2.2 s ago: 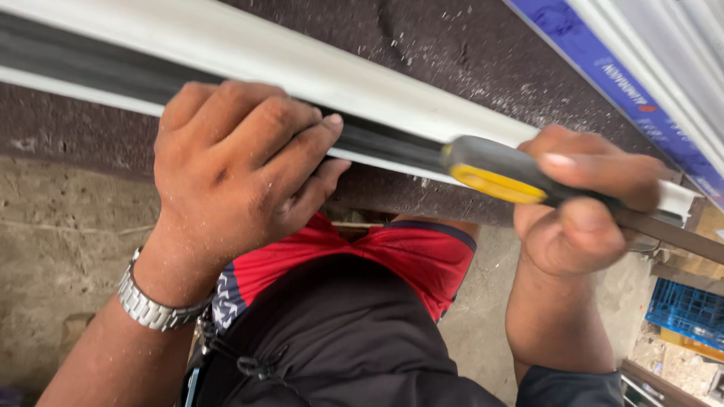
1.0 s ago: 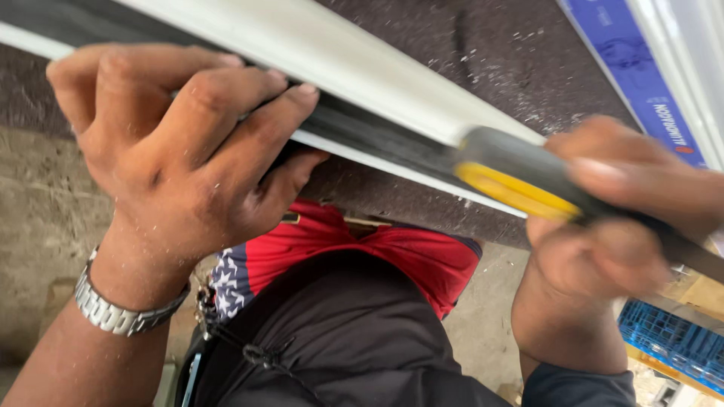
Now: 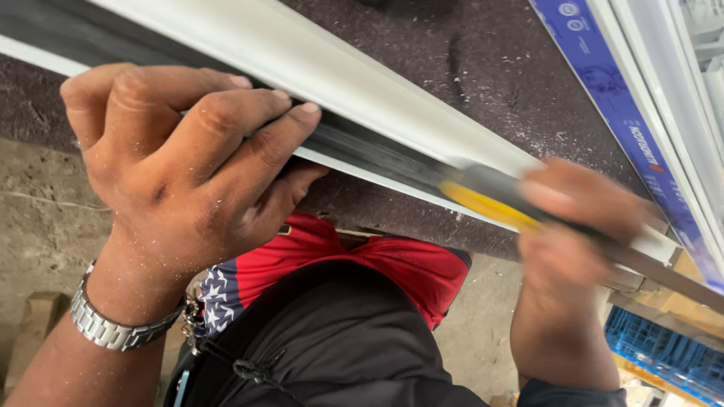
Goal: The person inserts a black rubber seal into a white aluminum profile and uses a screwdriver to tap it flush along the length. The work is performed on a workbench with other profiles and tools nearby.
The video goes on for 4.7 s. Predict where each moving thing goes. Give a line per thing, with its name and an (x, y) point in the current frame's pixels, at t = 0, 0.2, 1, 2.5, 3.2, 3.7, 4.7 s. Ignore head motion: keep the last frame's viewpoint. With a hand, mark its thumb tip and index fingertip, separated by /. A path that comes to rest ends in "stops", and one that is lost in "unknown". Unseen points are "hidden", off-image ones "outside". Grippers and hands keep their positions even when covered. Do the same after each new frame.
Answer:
metal file with gray and yellow handle: (600, 243) (622, 247) (582, 226) (526, 256) (507, 248) (516, 243) (591, 293)
white aluminum channel profile: (305, 90) (314, 92) (392, 112) (531, 182) (515, 170) (525, 172) (553, 192)
black rubber seal strip: (334, 136) (329, 129) (387, 141) (506, 198) (487, 185) (499, 185) (538, 202)
left hand: (299, 175)/(293, 122) (282, 160)/(286, 109) (334, 145)/(334, 95) (475, 193)/(502, 169) (440, 177)/(474, 153) (461, 181)/(494, 155) (472, 213)/(524, 189)
right hand: (543, 229)/(536, 185) (546, 225)/(530, 189) (542, 207)/(529, 181) (508, 223)/(556, 203) (502, 213)/(535, 197) (512, 214)/(537, 198) (589, 255)/(614, 258)

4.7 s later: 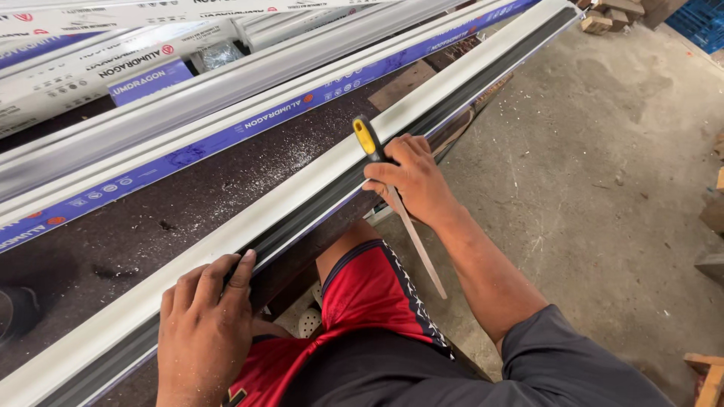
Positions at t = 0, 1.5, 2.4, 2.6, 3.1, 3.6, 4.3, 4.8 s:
metal file with gray and yellow handle: (396, 201) (399, 161) (405, 143) (394, 165) (380, 182) (325, 207) (298, 212) (305, 204)
white aluminum channel profile: (271, 224) (271, 244) (249, 237) (262, 230) (254, 234) stops
black rubber seal strip: (271, 240) (252, 268) (253, 250) (239, 258) (217, 270) (218, 274) (210, 280) (207, 283)
left hand: (250, 297)/(248, 254) (342, 246)/(318, 199) (254, 291)/(241, 251) (226, 301)/(219, 264) (211, 298)/(203, 278) (220, 301)/(206, 282) (214, 300)/(203, 295) (213, 301)/(203, 300)
right hand: (364, 189)/(368, 176) (377, 135)/(373, 120) (386, 126)/(381, 105) (346, 174)/(344, 151) (332, 200)/(324, 193) (285, 223)/(277, 219) (260, 228)/(254, 230) (268, 218)/(267, 223)

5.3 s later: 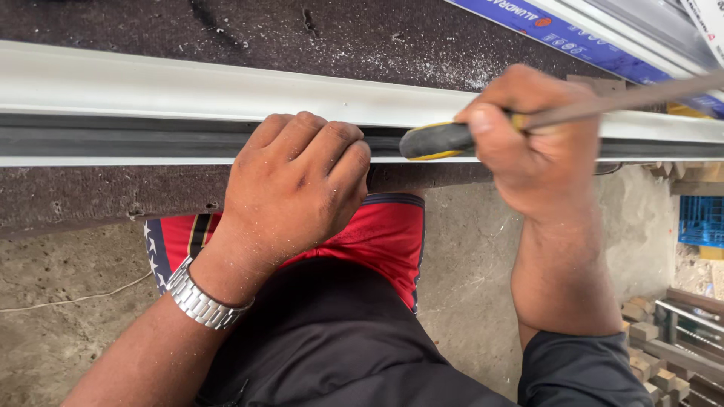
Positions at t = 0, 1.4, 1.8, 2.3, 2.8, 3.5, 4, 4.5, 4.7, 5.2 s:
metal file with gray and yellow handle: (549, 116) (553, 151) (528, 111) (524, 111) (591, 112) (569, 138) (565, 134) (536, 125) (519, 105) (483, 105)
black rubber seal strip: (376, 142) (378, 143) (380, 144) (381, 147) (398, 150) (403, 159) (404, 159) (385, 151) (380, 149) (376, 142)
left hand: (357, 164)/(359, 147) (364, 166)/(352, 146) (368, 165)/(357, 141) (369, 171)/(365, 131) (372, 155)/(377, 147) (376, 166)/(391, 151) (383, 183)/(398, 151) (365, 174)/(376, 137) (366, 174)/(371, 135) (361, 164)/(364, 129)
right hand: (467, 112)/(469, 123) (457, 127)/(468, 126) (471, 118)/(476, 121) (473, 117)/(473, 126) (573, 106)/(538, 122) (537, 123)/(512, 136) (517, 120)/(505, 133) (482, 126)/(469, 128) (468, 113)/(463, 115) (448, 106)/(453, 105)

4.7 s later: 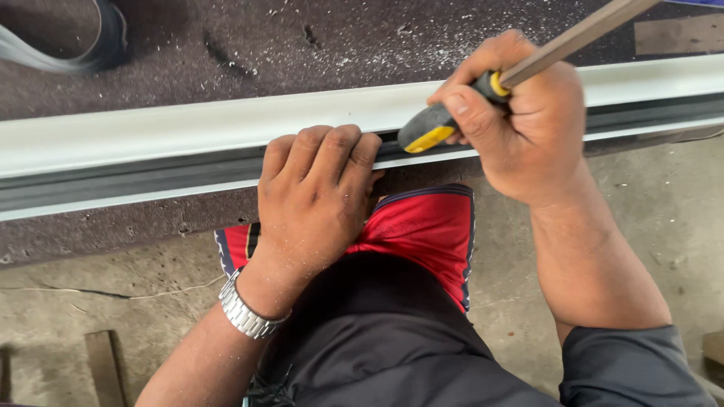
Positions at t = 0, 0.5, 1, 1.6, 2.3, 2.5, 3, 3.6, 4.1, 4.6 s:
metal file with gray and yellow handle: (520, 71) (479, 81) (482, 92) (510, 86) (572, 35) outside (705, 87) (691, 93) (679, 95) (672, 94)
black rubber seal strip: (385, 147) (378, 140) (379, 143) (373, 147) (391, 136) (402, 137) (461, 142) (483, 146) (433, 150) (412, 154)
left hand: (376, 173)/(371, 134) (368, 165)/(363, 130) (371, 167)/(366, 135) (371, 164)/(355, 122) (360, 163)/(378, 128) (352, 167)/(395, 129) (436, 176)/(465, 132) (487, 190)/(531, 139) (393, 187)/(419, 144) (386, 194)/(419, 146)
right hand: (459, 93)/(462, 96) (437, 91)/(449, 87) (434, 106)/(446, 95) (420, 106)/(438, 98) (509, 49)/(513, 57) outside/(660, 5) (681, 11)/(658, 10) (657, 23)/outside (644, 29)/outside (635, 28)/outside

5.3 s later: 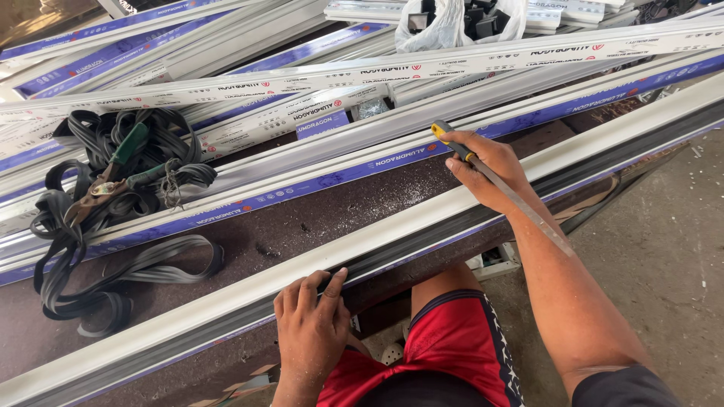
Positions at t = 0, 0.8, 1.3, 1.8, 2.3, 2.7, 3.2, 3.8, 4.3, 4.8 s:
metal file with gray and yellow handle: (493, 179) (490, 178) (492, 180) (488, 175) (483, 177) (484, 176) (493, 161) (379, 221) (352, 223) (375, 223)
black rubber seal strip: (353, 269) (350, 267) (347, 266) (341, 269) (342, 268) (336, 269) (338, 263) (315, 273) (308, 274) (308, 276)
left hand: (339, 303)/(341, 272) (312, 309)/(315, 281) (306, 296)/(305, 282) (315, 276)/(309, 284) (309, 279)/(311, 281) (306, 279)/(307, 277) (316, 275)/(317, 269) (304, 283)/(300, 282) (300, 278)/(295, 278) (299, 285)/(295, 286)
right hand: (446, 163)/(442, 138) (445, 162)/(442, 139) (447, 162)/(443, 141) (447, 161)/(441, 139) (450, 161)/(439, 138) (450, 160)/(439, 136) (457, 150)/(451, 127) (340, 252)/(354, 242) (316, 243)/(327, 236) (334, 242)/(344, 242)

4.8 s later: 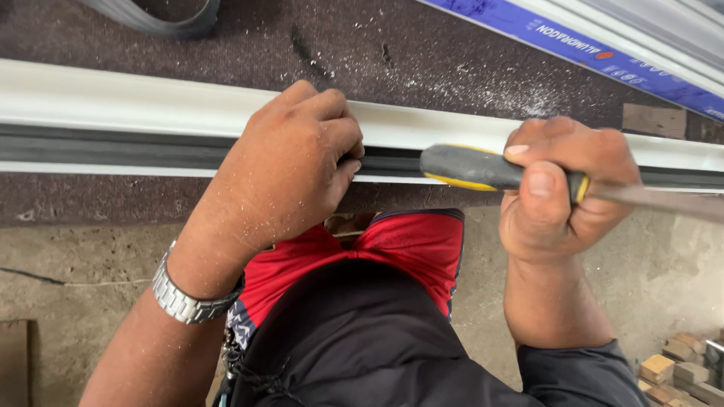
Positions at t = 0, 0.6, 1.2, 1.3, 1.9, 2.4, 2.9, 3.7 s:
metal file with gray and yellow handle: (600, 190) (535, 166) (577, 191) (503, 176) (514, 147) (524, 179) (503, 170) (517, 214)
black rubber seal strip: (373, 162) (371, 162) (371, 162) (368, 160) (331, 166) (319, 160) (313, 162) (315, 152)
left hand: (351, 165)/(344, 164) (344, 159)/(335, 159) (345, 161)/(336, 159) (346, 161)/(337, 157) (282, 164)/(276, 156) (282, 161)/(272, 156) (285, 157)/(271, 153) (286, 156)/(269, 153)
right hand: (479, 155)/(479, 161) (502, 156)/(498, 167) (480, 156)/(478, 164) (453, 152)/(455, 158) (432, 156)/(436, 152) (400, 151)/(405, 157) (403, 144)/(412, 153) (391, 160)/(397, 161)

